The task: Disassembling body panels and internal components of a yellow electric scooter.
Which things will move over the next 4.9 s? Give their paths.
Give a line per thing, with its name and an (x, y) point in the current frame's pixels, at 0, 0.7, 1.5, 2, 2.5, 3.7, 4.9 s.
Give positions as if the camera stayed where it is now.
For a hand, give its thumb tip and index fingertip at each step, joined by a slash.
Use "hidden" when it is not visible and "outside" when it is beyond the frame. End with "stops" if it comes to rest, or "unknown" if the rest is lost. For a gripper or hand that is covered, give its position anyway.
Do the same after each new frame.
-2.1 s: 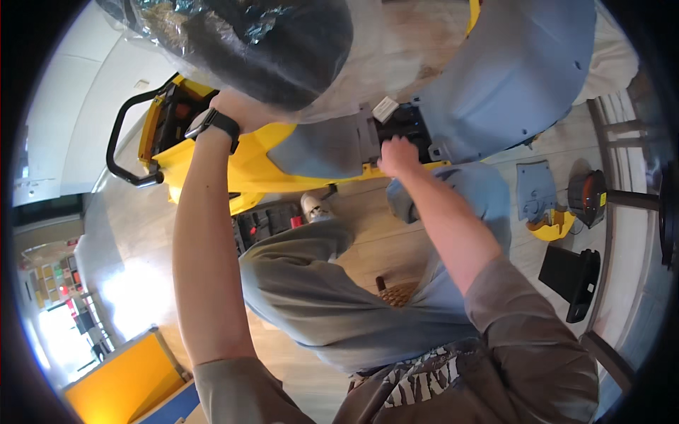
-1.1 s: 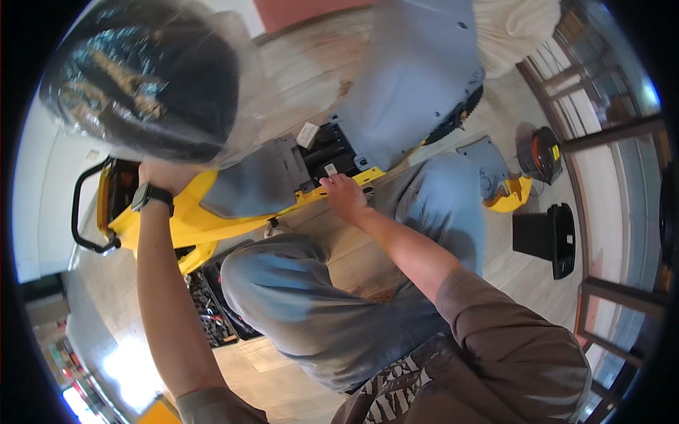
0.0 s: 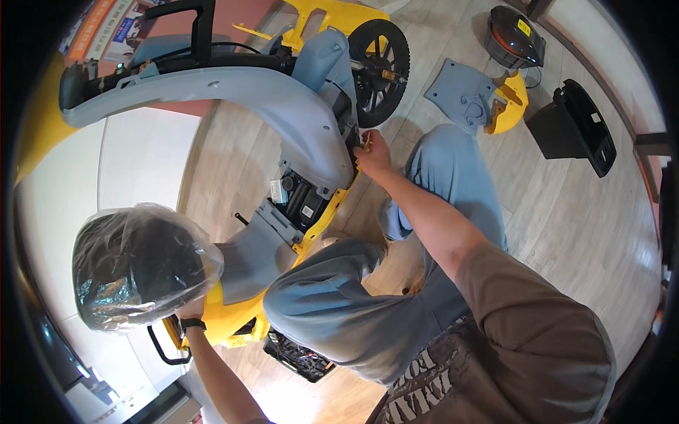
long yellow side trim panel: (335, 204) (333, 202) (335, 211) (345, 199) (356, 191) (399, 131) (464, 150)
left hand: (205, 282)/(192, 275) (207, 285)/(189, 274) (205, 291)/(191, 281) (309, 253)/(329, 249) (321, 220)/(327, 218) (366, 259)/(368, 256) (293, 375)/(296, 379)
right hand: (355, 149)/(365, 134) (351, 147)/(360, 133) (362, 159)/(366, 147) (370, 150)/(368, 152) (383, 145)/(380, 143) (426, 82)/(425, 79) (498, 171)/(488, 168)

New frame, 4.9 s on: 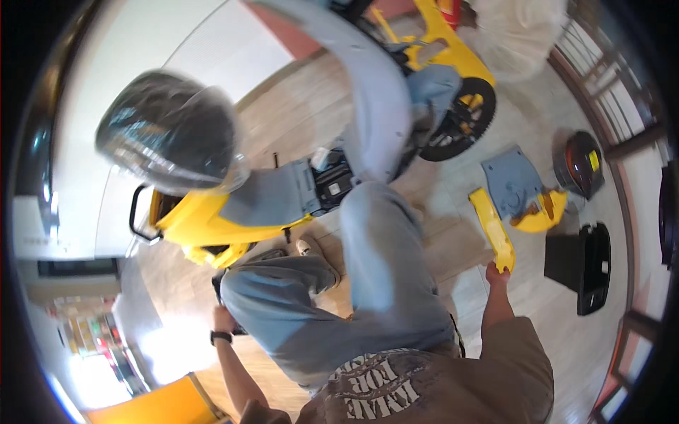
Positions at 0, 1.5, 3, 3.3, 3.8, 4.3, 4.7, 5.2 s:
left hand: (233, 306)/(232, 312) (277, 223)/(274, 227) (263, 217)/(265, 220) (262, 217)/(265, 219) unknown
right hand: (507, 263)/(501, 255) (316, 188)/(320, 186) (331, 198)/(333, 194) (334, 198)/(334, 195) (334, 197)/(335, 194) stops

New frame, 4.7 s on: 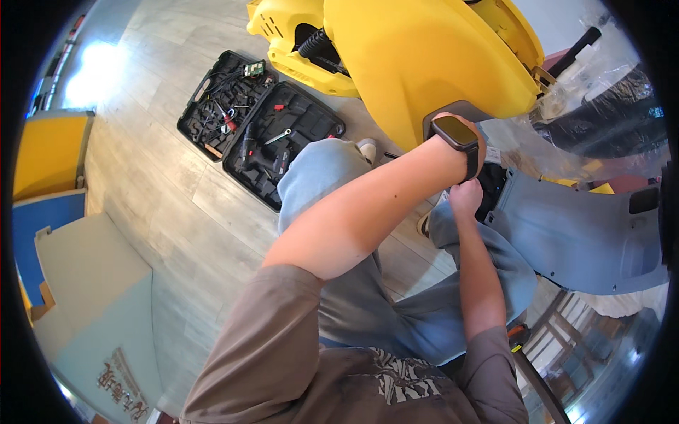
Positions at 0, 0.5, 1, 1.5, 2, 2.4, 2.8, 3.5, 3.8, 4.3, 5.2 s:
black cordless drill: (260, 161) (260, 161) (260, 161) (260, 161) (268, 159) (258, 165) (217, 199) (468, 295) (478, 274) (466, 249) (459, 243)
left hand: (463, 166)/(456, 156) (462, 167)/(458, 157) (457, 148)/(446, 131) (269, 163)/(275, 172) (279, 162)/(279, 169) (256, 165)/(270, 162) (229, 232)/(262, 236) (316, 271)/(324, 273) (282, 194)/(279, 194) (298, 178)/(293, 182) (276, 176)/(272, 175)
right hand: (454, 178)/(459, 178) (457, 176)/(461, 176) (463, 189)/(467, 184) (462, 250)/(468, 250) (471, 290)/(474, 281) (478, 277)/(480, 267) (305, 220)/(289, 213) (492, 309)/(488, 255) (509, 287)/(488, 254) (491, 262)/(467, 237) (475, 254)/(451, 239)

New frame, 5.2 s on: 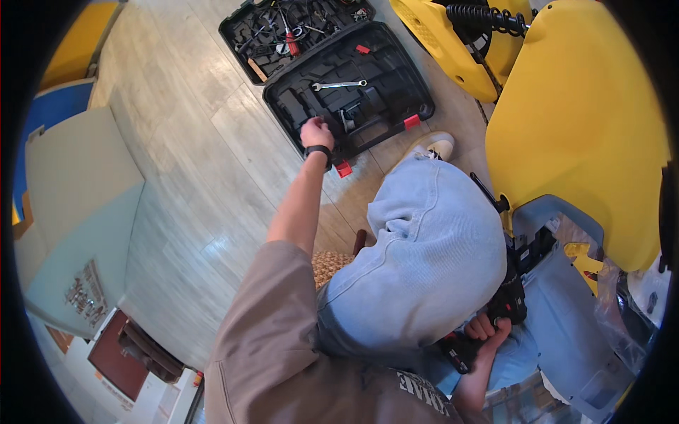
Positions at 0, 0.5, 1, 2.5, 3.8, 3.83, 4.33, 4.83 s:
black cordless drill: (499, 311) (501, 310) (497, 308) (505, 405) (504, 348) (504, 350) (518, 400) (519, 381)
small metal driver bit: hidden hidden (354, 103) outside hidden hidden (573, 418) (568, 398)
left hand: (327, 124)/(322, 120) (320, 123)/(314, 122) (349, 108)/(341, 104) outside (310, 122)/(311, 123) (310, 118)/(312, 120) (570, 423)/(586, 410) (564, 402)/(573, 393)
right hand: (502, 321)/(489, 294) (500, 322)/(485, 296) (499, 318)/(484, 291) (498, 398)/(508, 387) (495, 354)/(497, 320) (494, 354)/(497, 318) (499, 408)/(523, 371) (502, 387)/(513, 359)

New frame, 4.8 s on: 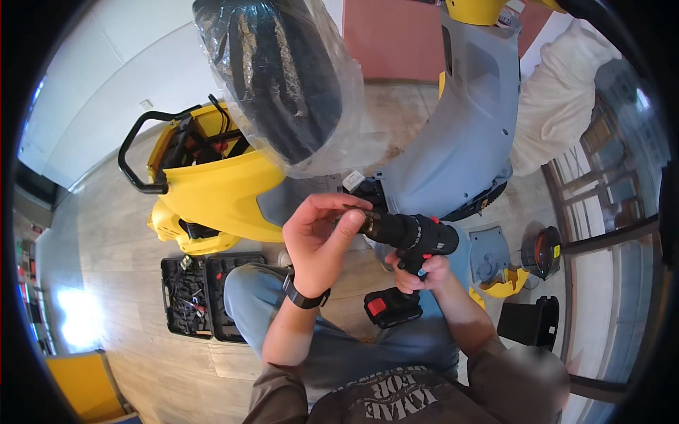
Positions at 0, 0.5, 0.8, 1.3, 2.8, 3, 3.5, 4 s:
small metal driver bit: (353, 208) (356, 207) (355, 202) (340, 199) (350, 206) (353, 207) (384, 219) (427, 214)
left hand: (355, 213)/(348, 201) (356, 211)/(348, 199) (357, 206)/(348, 197) (337, 203)/(332, 197) (362, 209)/(353, 205) (368, 215)/(358, 200) (406, 244)/(376, 196) (420, 255)/(407, 209)
right hand: (430, 269)/(385, 260) (433, 265)/(385, 257) (433, 265)/(384, 257) (428, 263)/(390, 260) (428, 265)/(390, 262) (429, 265)/(391, 262) (440, 264)/(407, 270) (448, 255)/(423, 262)

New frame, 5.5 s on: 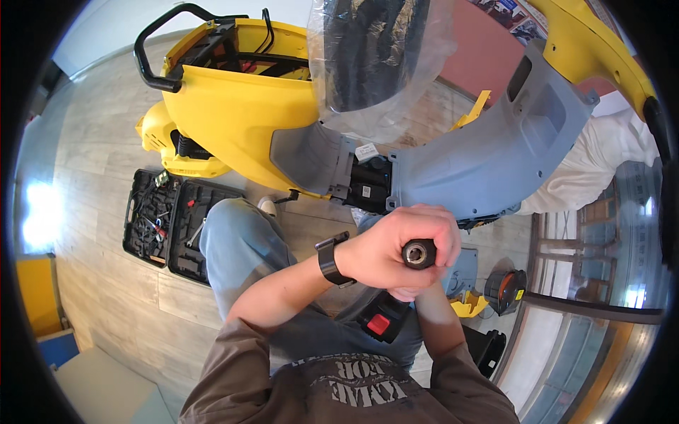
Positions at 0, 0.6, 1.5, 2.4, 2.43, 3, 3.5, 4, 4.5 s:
black cordless drill: (408, 278) (398, 273) (416, 245) (443, 242) (443, 242) (439, 215) (380, 196) (369, 191) (364, 188)
small metal driver bit: (417, 254) (400, 249) (388, 215) (466, 191) (466, 191) (417, 148) (336, 186) (323, 194) (320, 195)
left hand: (442, 268)/(434, 260) (447, 267)/(432, 255) (431, 230)/(428, 213) (392, 206)/(422, 213) (395, 208)/(421, 214) (382, 191)/(392, 202) (385, 198)/(373, 203) (395, 192)/(369, 207) (387, 184)/(379, 211)
right hand: (410, 268)/(405, 258) (443, 234)/(434, 231) (439, 268)/(404, 258) (463, 251)/(440, 255) (463, 252)/(441, 255) (451, 223)/(428, 211) (377, 190)/(372, 201) (365, 192)/(371, 194) (359, 193)/(362, 197)

